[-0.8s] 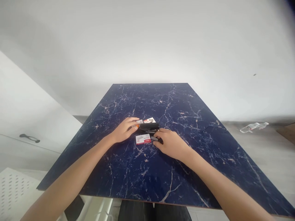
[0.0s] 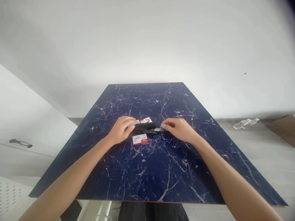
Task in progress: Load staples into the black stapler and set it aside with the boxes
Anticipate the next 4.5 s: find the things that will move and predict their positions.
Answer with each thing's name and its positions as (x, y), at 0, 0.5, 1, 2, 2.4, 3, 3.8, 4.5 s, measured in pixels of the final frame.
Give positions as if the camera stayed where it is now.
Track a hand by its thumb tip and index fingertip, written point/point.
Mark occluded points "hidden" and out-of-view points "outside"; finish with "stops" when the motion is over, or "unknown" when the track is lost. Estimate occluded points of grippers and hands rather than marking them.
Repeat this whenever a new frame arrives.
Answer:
black stapler with orange tip: (145, 127) (145, 127) (145, 127) (143, 126) (151, 124) (154, 126) (152, 129) (152, 129)
strip of staples: (169, 125) (164, 121) (158, 129) hidden hidden hidden hidden hidden
red and white staple box: (140, 139) (140, 139) (140, 139) (140, 139) (140, 139) (142, 132) (143, 141) (143, 141)
red and white staple box: (136, 122) (136, 122) (136, 122) (136, 122) (136, 122) (136, 122) (132, 129) (145, 135)
left hand: (133, 125)/(138, 122) (133, 125)/(138, 123) (133, 125)/(138, 123) (137, 131)/(138, 122) (148, 137)/(148, 121) (147, 138)/(144, 130) (133, 134)/(136, 126) (146, 145)/(149, 132)
right hand: (164, 124)/(163, 126) (162, 123)/(164, 121) (161, 129)/(160, 129) (157, 141)/(153, 132) (160, 131)/(157, 128) (155, 132)/(159, 128) (153, 134)/(158, 131) (154, 134)/(159, 131)

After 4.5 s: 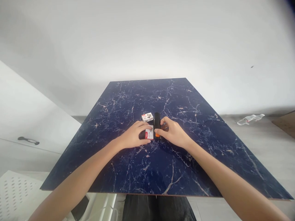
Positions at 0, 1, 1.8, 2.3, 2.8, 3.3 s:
black stapler with orange tip: (157, 125) (157, 126) (160, 123) (208, 107) (214, 104) (217, 108)
red and white staple box: (149, 132) (149, 132) (153, 132) (200, 113) (206, 109) (209, 114)
small white box with dark picture: (147, 117) (149, 120) (152, 119) (200, 106) (206, 103) (204, 105)
left hand: (150, 141)/(153, 129) (145, 125)/(149, 120) (153, 142)/(154, 117) (200, 124)/(199, 103) (207, 121)/(206, 100) (158, 120)/(160, 113)
right hand: (158, 130)/(162, 128) (157, 131)/(162, 129) (160, 129)/(164, 125) (195, 115)/(207, 103) (204, 112)/(214, 100) (176, 114)/(177, 104)

